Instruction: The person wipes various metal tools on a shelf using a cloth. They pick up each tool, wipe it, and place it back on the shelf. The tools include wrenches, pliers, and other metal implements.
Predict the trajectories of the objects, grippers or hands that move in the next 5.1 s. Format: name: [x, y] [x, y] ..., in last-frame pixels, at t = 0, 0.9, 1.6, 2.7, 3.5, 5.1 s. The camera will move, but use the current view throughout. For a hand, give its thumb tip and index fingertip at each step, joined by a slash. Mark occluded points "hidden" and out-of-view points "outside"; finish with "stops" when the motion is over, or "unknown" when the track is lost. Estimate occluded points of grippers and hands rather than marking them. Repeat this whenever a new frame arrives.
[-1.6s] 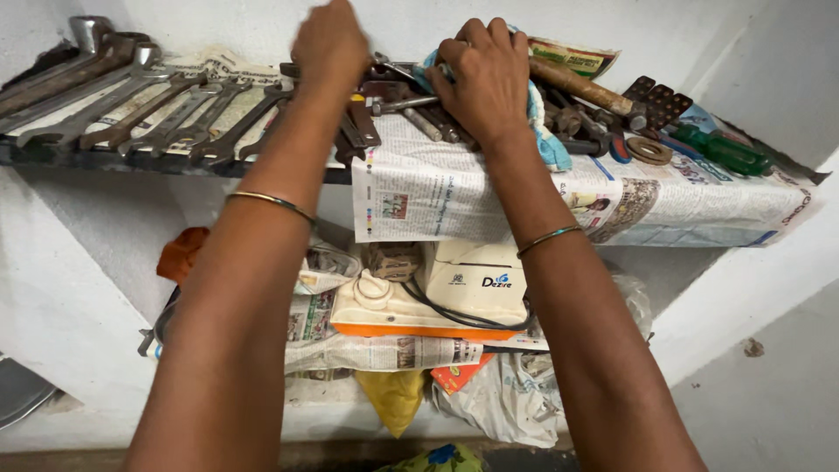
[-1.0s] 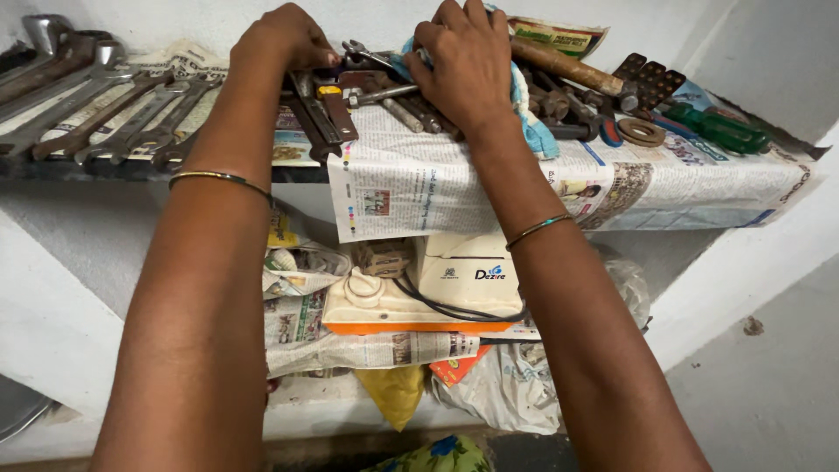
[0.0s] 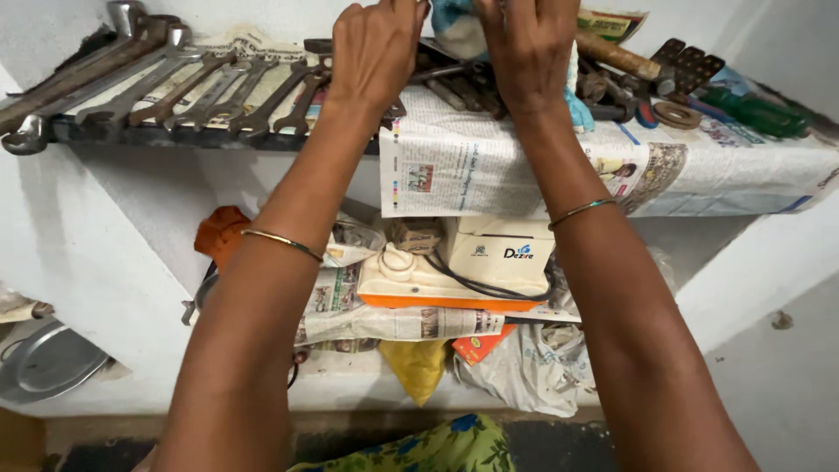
blue and white cloth: [461, 29] [485, 29] [483, 32] [465, 31] [459, 25] [439, 61]
long steel ring spanner: [426, 7] [459, 19] [447, 40] [433, 16] [425, 18] [413, 33]
left hand: [410, 7]/[402, 7] [451, 29]/[424, 39] [444, 64]/[411, 58] [430, 28]/[404, 28] [430, 34]/[414, 25] [410, 44]/[418, 31]
right hand: [480, 4]/outside [506, 27]/outside [504, 30]/outside [469, 23]/[477, 3] [468, 20]/outside [466, 44]/[447, 32]

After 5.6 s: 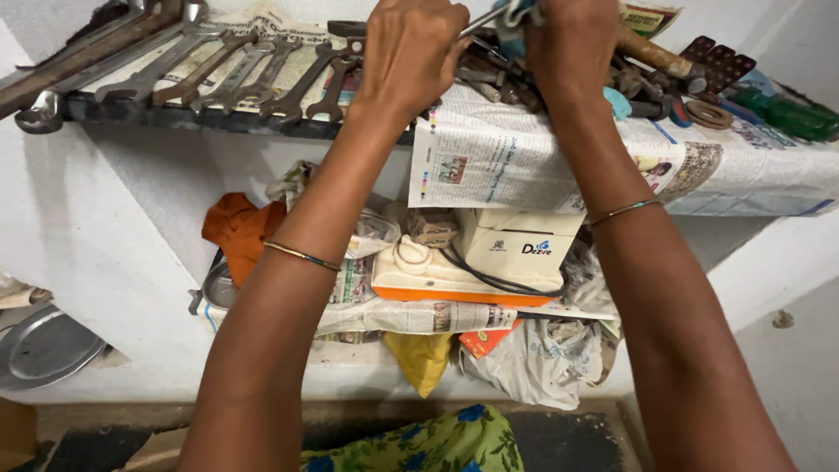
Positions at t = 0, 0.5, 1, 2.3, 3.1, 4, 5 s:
blue and white cloth: [516, 29] [524, 19] [531, 9] [523, 10] stops
long steel ring spanner: [482, 21] [482, 22] outside [118, 35] [176, 40] [141, 38] [141, 43]
large grey open-ended spanner: [157, 68] [157, 68] [157, 68] [157, 68] [157, 68] [157, 68] [205, 48]
left hand: [464, 40]/[454, 32] [473, 34]/[459, 29] [470, 4]/[447, 1] [146, 61]/[127, 62] [196, 50]/[183, 58] [155, 61]/[159, 42] [199, 53]/[191, 91]

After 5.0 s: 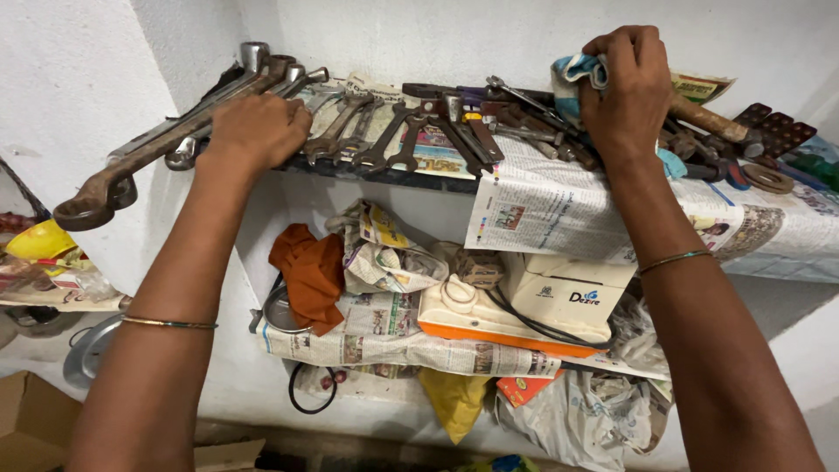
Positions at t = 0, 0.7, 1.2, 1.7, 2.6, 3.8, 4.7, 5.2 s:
large grey open-ended spanner: [315, 105] [326, 105] [305, 100] [316, 99] [333, 98] hidden hidden [289, 117]
rusty brown open-ended spanner: [336, 127] [336, 127] [336, 127] [336, 127] [336, 127] [338, 102] [342, 104] [319, 124]
left hand: [302, 107]/[287, 135] [300, 117]/[318, 121] [290, 113]/[298, 132] [301, 101]/[309, 117] [337, 114]/[317, 101] [324, 115]/[304, 100] [332, 94]/[307, 109] [346, 219]/[335, 162]

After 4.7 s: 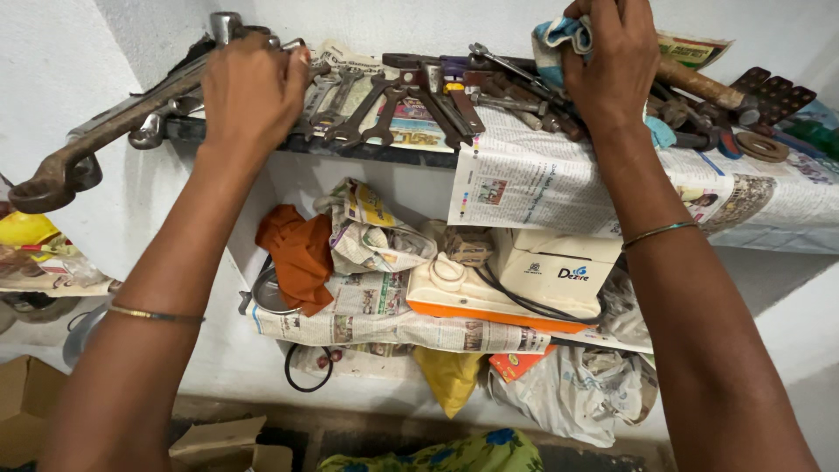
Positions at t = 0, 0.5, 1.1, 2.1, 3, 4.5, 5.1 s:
rusty brown open-ended spanner: [312, 73] [289, 94] stops
dark open-ended spanner: [362, 110] [362, 110] [362, 110] [371, 103] [384, 81] hidden [375, 102]
small rusty open-ended spanner: [384, 118] [384, 118] [384, 118] [384, 118] [395, 105] hidden [395, 110]
left hand: [302, 63]/[278, 81] [320, 197]/[306, 136] [332, 185]/[305, 129] [373, 191]/[356, 133] [416, 115]/[381, 99] [401, 80]/[385, 127] [466, 156]/[476, 140]

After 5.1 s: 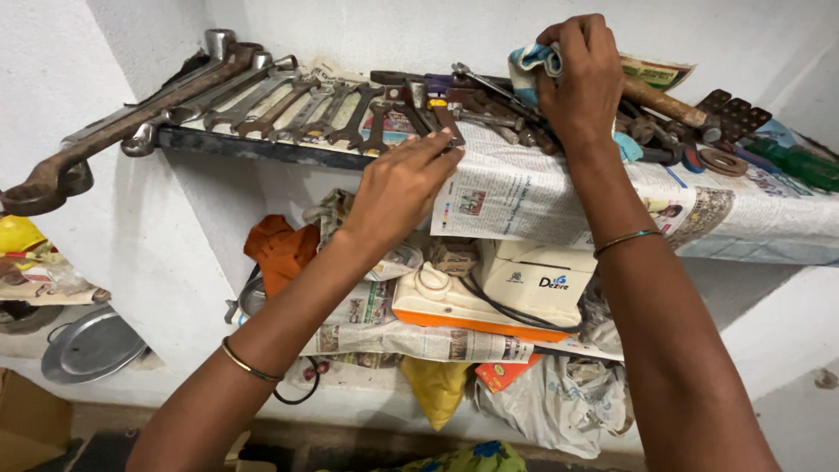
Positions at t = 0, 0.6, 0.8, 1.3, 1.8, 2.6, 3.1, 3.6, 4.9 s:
blue and white cloth: [530, 68] [530, 69] [530, 68] [530, 70] [531, 69] [509, 89] [520, 89] [539, 69] [524, 98]
slim dark metal tool: [417, 123] [417, 122] [419, 123] [421, 122] [416, 42] [488, 59] [499, 76] [504, 54] [499, 82]
left hand: [446, 170]/[457, 155] [425, 147]/[432, 136] [447, 167]/[431, 146] [437, 145]/[437, 139] [413, 40]/[416, 25] [478, 45]/[491, 42] [497, 52]/[485, 80] [482, 59]/[481, 65] [503, 85]/[487, 94]
right hand: [550, 69]/[551, 46] [545, 67]/[548, 43] [547, 67]/[549, 44] [546, 68]/[549, 42] [546, 67]/[550, 41] [495, 97]/[509, 61] [517, 89]/[522, 65] [537, 75]/[550, 48] [525, 82]/[517, 76]

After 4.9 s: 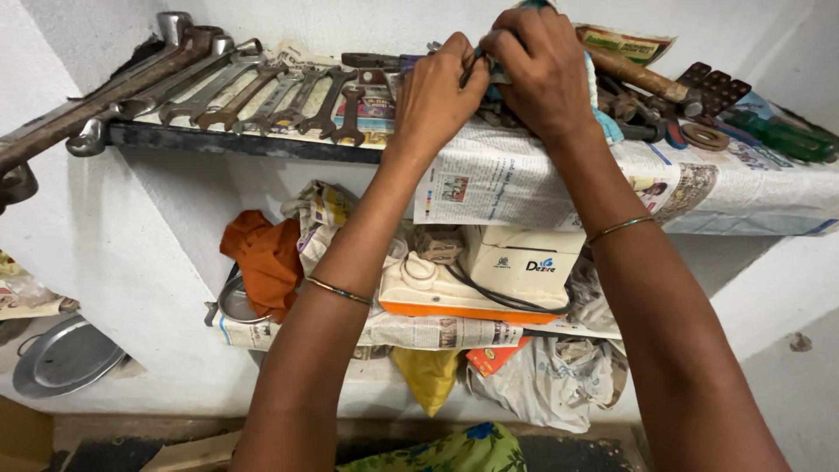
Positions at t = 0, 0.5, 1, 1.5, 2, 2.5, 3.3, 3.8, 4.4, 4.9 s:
blue and white cloth: [505, 72] [499, 69] [526, 37] [522, 35] [517, 36] [518, 41] [529, 72] [601, 84] stops
slim dark metal tool: [477, 55] [478, 51] [479, 18] outside [295, 66] [306, 77] [289, 94] stops
shiny combination spanner: [479, 63] [479, 63] [479, 63] [479, 63] [479, 63] [479, 63] [479, 63] [498, 48] [505, 60] [518, 1]
left hand: [482, 60]/[466, 70] [479, 56]/[466, 60] [479, 39]/[455, 47] [356, 8]/[335, 21] [288, 81]/[273, 86] [295, 94]/[275, 86] [376, 63]/[365, 53] [435, 41]/[431, 24] [440, 41]/[438, 39] [455, 30]/outside
right hand: [505, 54]/[496, 48] [501, 64]/[500, 48] [540, 34]/[548, 13] [533, 39]/[543, 19] [529, 34]/[540, 13] [530, 39]/[539, 16] [550, 30]/[538, 33] [494, 71]/[509, 56] [505, 65]/[511, 61] [507, 34]/[513, 25]

